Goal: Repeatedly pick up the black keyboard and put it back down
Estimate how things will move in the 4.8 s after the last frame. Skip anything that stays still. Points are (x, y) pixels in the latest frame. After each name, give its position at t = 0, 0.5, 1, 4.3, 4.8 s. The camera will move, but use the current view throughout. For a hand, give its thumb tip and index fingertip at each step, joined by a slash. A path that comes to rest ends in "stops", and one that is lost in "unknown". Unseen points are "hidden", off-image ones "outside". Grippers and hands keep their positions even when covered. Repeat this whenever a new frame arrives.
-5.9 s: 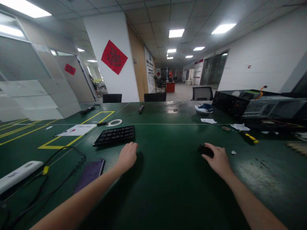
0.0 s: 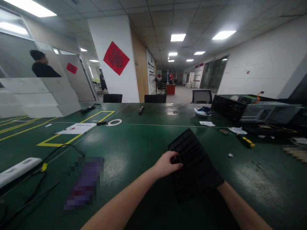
black keyboard-like grid tray: (194, 165) (160, 135) hidden hidden (192, 163)
left hand: (182, 167)/(180, 156) (155, 140)/(151, 139) unknown

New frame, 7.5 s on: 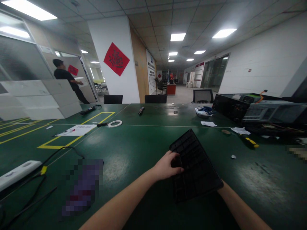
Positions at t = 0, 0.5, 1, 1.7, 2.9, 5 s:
black keyboard-like grid tray: (194, 166) (143, 128) (113, 135) (112, 137) (113, 136) (196, 168)
black computer mouse: hidden (187, 166) (187, 165) (212, 154) (211, 155) hidden
left hand: (183, 171)/(181, 157) (141, 133)/(136, 136) (117, 135)/(112, 136) (133, 155)/(141, 148) (118, 138)/(113, 138) (180, 163)/(180, 163)

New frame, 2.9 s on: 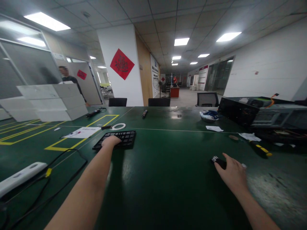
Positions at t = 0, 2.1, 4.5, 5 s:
black keyboard-like grid tray: (117, 139) (203, 178) (128, 135) (119, 140)
black computer mouse: (219, 162) hidden (195, 175) (194, 174)
left hand: (122, 141)/(117, 141) (185, 171)/(185, 170) (133, 136)/(126, 139) (138, 142)/(140, 141)

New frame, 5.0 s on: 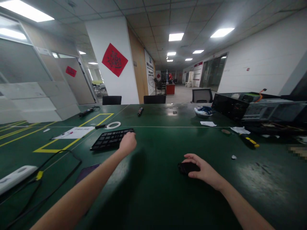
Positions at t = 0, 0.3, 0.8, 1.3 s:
black computer mouse: (189, 168) (210, 154) (215, 155) (216, 154)
left hand: (133, 140)/(135, 139) (150, 161)/(156, 156) (135, 151)/(136, 150) (133, 150)/(135, 150)
right hand: (190, 173)/(186, 156) (208, 156)/(211, 147) (213, 155)/(220, 149) (213, 155)/(220, 150)

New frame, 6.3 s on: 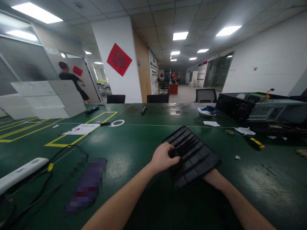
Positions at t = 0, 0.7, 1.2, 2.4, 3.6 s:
black keyboard-like grid tray: (191, 156) (118, 135) (117, 136) (128, 134) (199, 165)
black computer mouse: hidden (189, 165) (210, 155) (209, 155) hidden
left hand: (177, 156)/(173, 150) (122, 136)/(119, 136) (137, 163)/(144, 155) (131, 137)/(126, 139) (187, 170)/(184, 158)

